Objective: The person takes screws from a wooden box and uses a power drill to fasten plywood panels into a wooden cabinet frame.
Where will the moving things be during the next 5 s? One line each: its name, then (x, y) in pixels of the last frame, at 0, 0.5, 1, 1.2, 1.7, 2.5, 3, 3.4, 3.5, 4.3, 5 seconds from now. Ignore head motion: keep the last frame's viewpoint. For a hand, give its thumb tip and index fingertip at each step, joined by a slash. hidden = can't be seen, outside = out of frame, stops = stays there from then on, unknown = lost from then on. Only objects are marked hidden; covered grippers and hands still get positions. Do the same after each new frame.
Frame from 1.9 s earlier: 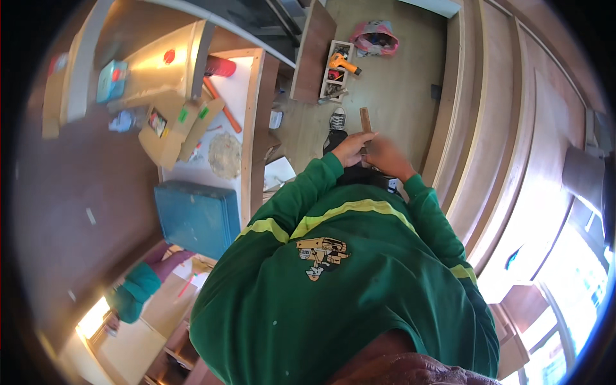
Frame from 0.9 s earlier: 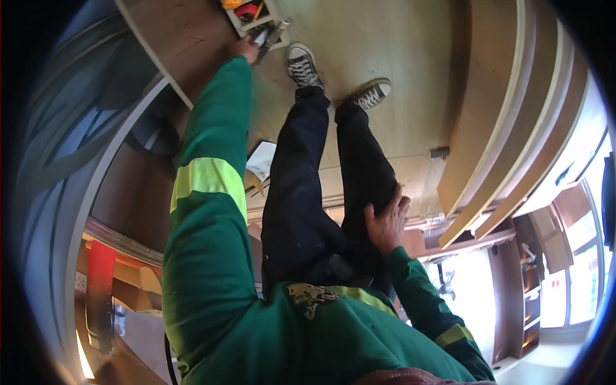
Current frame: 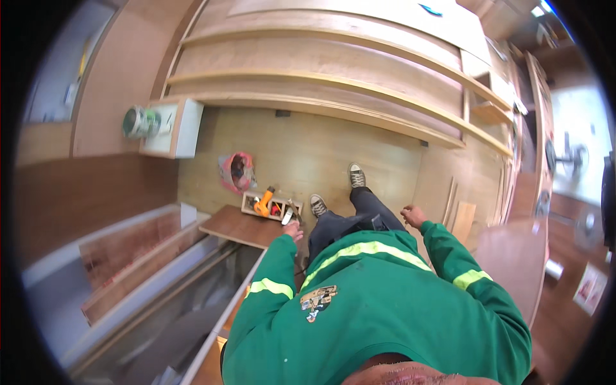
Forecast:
left hand: (299, 220)/(300, 218) (289, 180)/(289, 177) (299, 186)/(298, 179) (330, 168)/(332, 155) outside (288, 213)/(287, 215) (285, 214)/(289, 215) (276, 199)/(287, 201) (274, 196)/(286, 196) (283, 211)/(291, 213) (274, 192)/(279, 193)
right hand: (403, 214)/(404, 214) (383, 239)/(384, 240) (391, 232)/(392, 231) (395, 222)/(395, 220) (394, 220)/(394, 218) (399, 221)/(399, 218) (390, 206)/(392, 205) (351, 197)/(364, 174) (350, 196)/(364, 173) (355, 210)/(367, 197) (395, 188)/(400, 186)

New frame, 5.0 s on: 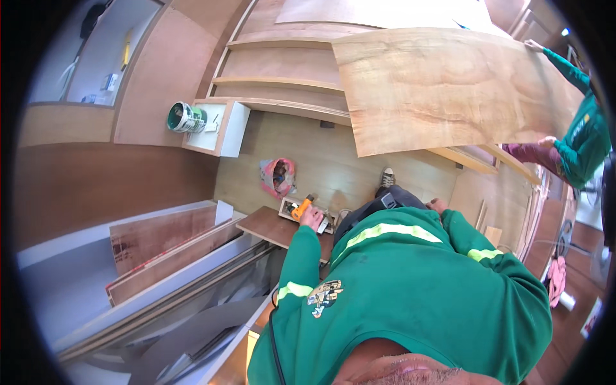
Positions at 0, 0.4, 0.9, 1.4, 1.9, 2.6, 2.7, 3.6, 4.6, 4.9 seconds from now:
large plywood sheet: (448, 91) (448, 91) (448, 91) (448, 91) (448, 91) (448, 91) (416, 78) (420, 85) (403, 87) (379, 74)
left hand: (312, 202)/(316, 203) (352, 163)/(350, 169) (373, 136)/(381, 121) (118, 241)/(111, 239) (233, 68)/(243, 66) (293, 98)/(293, 119) (300, 95)/(299, 116) (318, 101)/(325, 116) (296, 108)/(299, 124) (295, 107)/(298, 122)
right hand: (426, 206)/(431, 205) (445, 175)/(447, 176) (450, 205)/(450, 207) (410, 156)/(414, 157) (397, 195)/(399, 201) (411, 184)/(407, 187) (400, 185)/(398, 188) (357, 218)/(358, 223) (393, 185)/(394, 190) (392, 180)/(394, 183)

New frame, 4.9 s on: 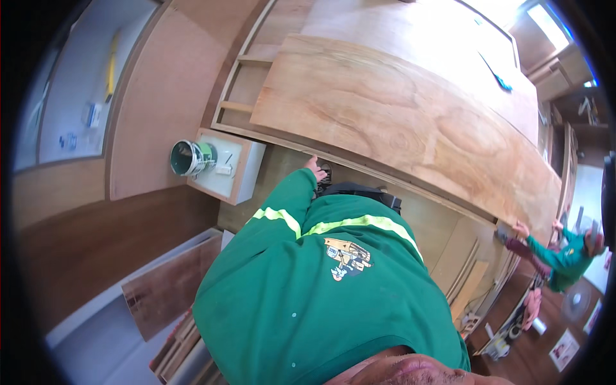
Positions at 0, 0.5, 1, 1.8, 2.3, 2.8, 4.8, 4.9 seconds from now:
left hand: (313, 153)/(314, 165) (304, 162)/(305, 174) (301, 150)/(302, 158) (296, 150)/(293, 161) (321, 127)/(319, 135) (319, 139)/(316, 145) (294, 145)/(300, 148) (281, 143)/(285, 144)
right hand: (406, 238)/(406, 238) (413, 225)/(413, 226) (400, 228)/(400, 230) (384, 228)/(384, 229) (360, 253)/(355, 257) (376, 229)/(374, 231) (387, 240)/(389, 241) (372, 206)/(376, 204)

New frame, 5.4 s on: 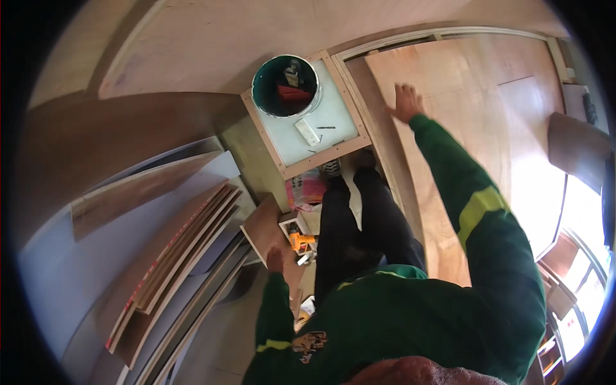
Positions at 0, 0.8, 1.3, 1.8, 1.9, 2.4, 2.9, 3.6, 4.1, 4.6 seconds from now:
large plywood sheet: (457, 144) (439, 146) (439, 149) (438, 156) (438, 156) (457, 145) (438, 142) (430, 130) (433, 128) (438, 128)
left hand: (281, 250)/(280, 247) (313, 260)/(309, 257) (314, 250)/(311, 247) (311, 244)/(308, 240) (312, 241)/(310, 238) (353, 146)/(343, 136) (375, 60)/(357, 50) (377, 57)/(364, 54) (367, 70)/(360, 71) (358, 58)/(362, 54)
right hand: (386, 108)/(397, 84) (367, 64)/(369, 48) (364, 61)/(367, 48) (363, 63)/(366, 49) (364, 62)/(367, 46) (394, 132)/(409, 112) (379, 47)/(383, 41) (375, 48)/(380, 45) (361, 62)/(368, 52) (366, 65)/(371, 53)

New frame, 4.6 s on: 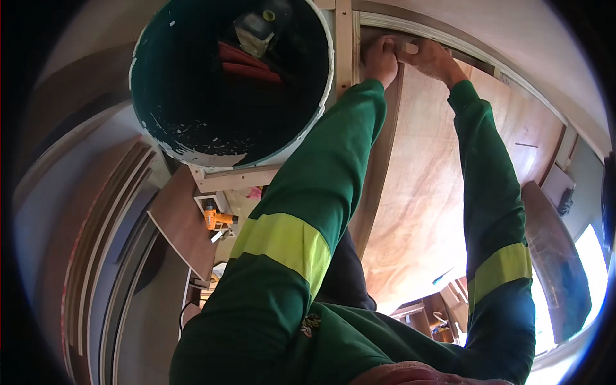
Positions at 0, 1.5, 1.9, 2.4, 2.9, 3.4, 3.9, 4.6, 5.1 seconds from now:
large plywood sheet: (433, 178) (436, 179) (433, 178) (427, 186) (430, 191) (430, 183) (458, 192) (425, 232) (421, 231)
left hand: (388, 38)/(395, 36) (392, 84)/(389, 65) (391, 79)/(385, 65) (408, 103)/(387, 82) (410, 66)/(399, 49) (405, 63)/(398, 48) (391, 62)/(381, 64) (406, 56)/(365, 60) (402, 52)/(366, 53)
right hand: (396, 56)/(409, 42) (398, 59)/(412, 47) (397, 55)/(413, 49) (390, 52)/(411, 55) (407, 51)/(406, 41) (406, 53)/(403, 46) (432, 97)/(448, 98) (369, 203)/(381, 208) (376, 201)/(389, 207)

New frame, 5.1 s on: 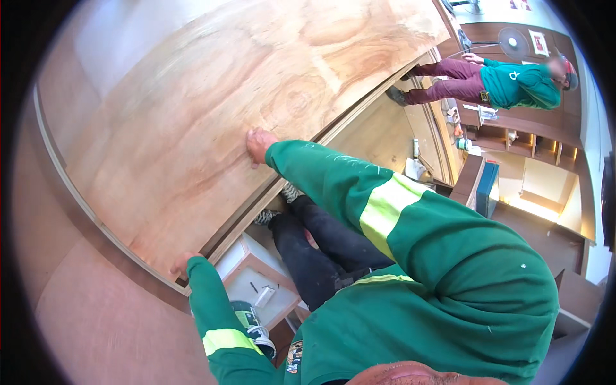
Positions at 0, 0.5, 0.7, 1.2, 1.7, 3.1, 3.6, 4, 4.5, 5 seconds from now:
large plywood sheet: (245, 101) (297, 58) (344, 37) stops
orange cordless drill: (353, 216) (353, 216) (353, 216) (353, 216) (353, 216) (353, 226) (349, 197) (337, 179) (342, 182) (345, 181)
red tape measure: hidden hidden hidden (375, 211) (375, 211) (375, 211) (375, 211) (375, 211) (364, 215) (353, 219)
left hand: (172, 271)/(187, 267) (191, 252)/(203, 246) (216, 221)/(224, 228) (254, 115)/(240, 123) (337, 158)/(325, 158) (328, 199)/(320, 196) (351, 200)/(342, 202) (339, 185)/(335, 185) (345, 191)/(340, 190) (347, 189)/(342, 189)
right hand: (254, 165)/(252, 136) (367, 228)/(368, 220) (374, 219)/(375, 225) (330, 236)/(324, 239) (345, 239)/(339, 239) (353, 219)/(348, 221) (348, 208)/(350, 209) (361, 211)/(363, 213) (366, 209)/(366, 210) (352, 222)/(351, 226)

